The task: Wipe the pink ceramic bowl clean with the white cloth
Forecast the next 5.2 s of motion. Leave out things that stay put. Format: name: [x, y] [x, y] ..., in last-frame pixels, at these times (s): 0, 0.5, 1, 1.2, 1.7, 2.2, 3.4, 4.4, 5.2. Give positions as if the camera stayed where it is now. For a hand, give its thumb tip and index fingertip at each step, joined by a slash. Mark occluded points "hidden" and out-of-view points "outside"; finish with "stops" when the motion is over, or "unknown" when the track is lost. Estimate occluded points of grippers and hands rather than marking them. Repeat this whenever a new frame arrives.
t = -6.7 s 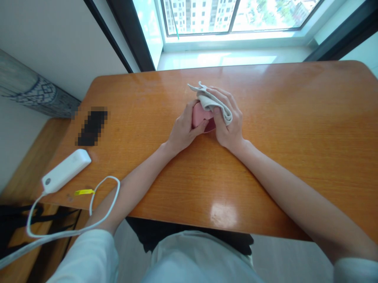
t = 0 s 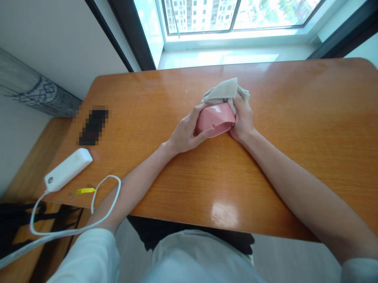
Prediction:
pink ceramic bowl: [216, 119] [203, 116] [209, 110] [207, 113] [205, 113] [204, 114] [210, 115] [208, 117] [213, 114]
white cloth: [227, 92] [214, 93] [228, 91] [223, 93] [203, 104] [219, 94] [223, 91] [221, 98] [230, 91]
left hand: [215, 134]/[211, 106] [210, 124]/[201, 102] [212, 127]/[201, 103] [214, 129]/[204, 107] [210, 129]/[200, 113] [212, 124]/[201, 102] [214, 125]/[204, 106] [214, 127]/[207, 103] [211, 128]/[204, 104]
right hand: [234, 90]/[223, 91] [212, 113]/[205, 94] [235, 93]/[220, 93] [229, 104]/[217, 88] [198, 129]/[193, 104] [227, 99]/[211, 97] [231, 94]/[218, 92] [229, 103]/[217, 97] [238, 97]/[221, 97]

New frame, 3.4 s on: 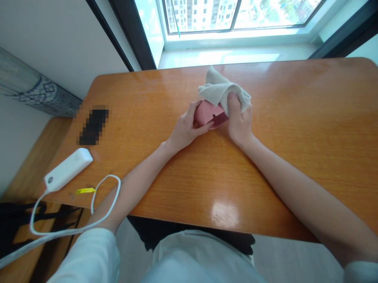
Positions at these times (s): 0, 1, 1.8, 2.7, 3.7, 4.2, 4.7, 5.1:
white cloth: [224, 91] [222, 98] [231, 91] [230, 92] [229, 91] [224, 91] [212, 96] [228, 91]
left hand: [214, 125]/[205, 106] [215, 127]/[208, 103] [212, 128]/[205, 104] [210, 124]/[208, 99] [213, 126]/[210, 103] [211, 125]/[208, 102] [212, 123]/[206, 102] [210, 122]/[204, 100]
right hand: [232, 94]/[219, 91] [230, 103]/[218, 97] [240, 97]/[222, 96] [239, 98]/[224, 93] [241, 90]/[227, 96] [228, 89]/[217, 96] [217, 97]/[208, 96] [238, 93]/[222, 95]

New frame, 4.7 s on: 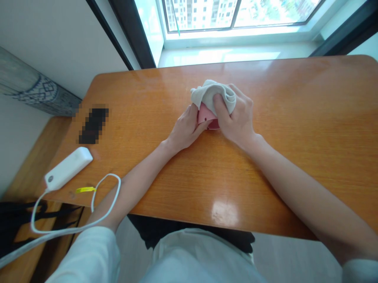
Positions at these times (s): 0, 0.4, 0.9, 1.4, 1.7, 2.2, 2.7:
pink ceramic bowl: [208, 116] [213, 112] [212, 116] [216, 113] stops
white cloth: [212, 94] [228, 89] [221, 90] [230, 88] [229, 88] [222, 88] hidden
left hand: [212, 122]/[205, 100] [210, 120]/[204, 98] [214, 125]/[206, 107] [206, 119]/[204, 100] [208, 120]/[203, 99] [215, 125]/[208, 110] [211, 122]/[205, 104]
right hand: [217, 95]/[207, 94] [238, 91]/[222, 94] [227, 85]/[221, 100] [242, 89]/[226, 95] [239, 91]/[222, 91] [230, 81]/[222, 100] unknown

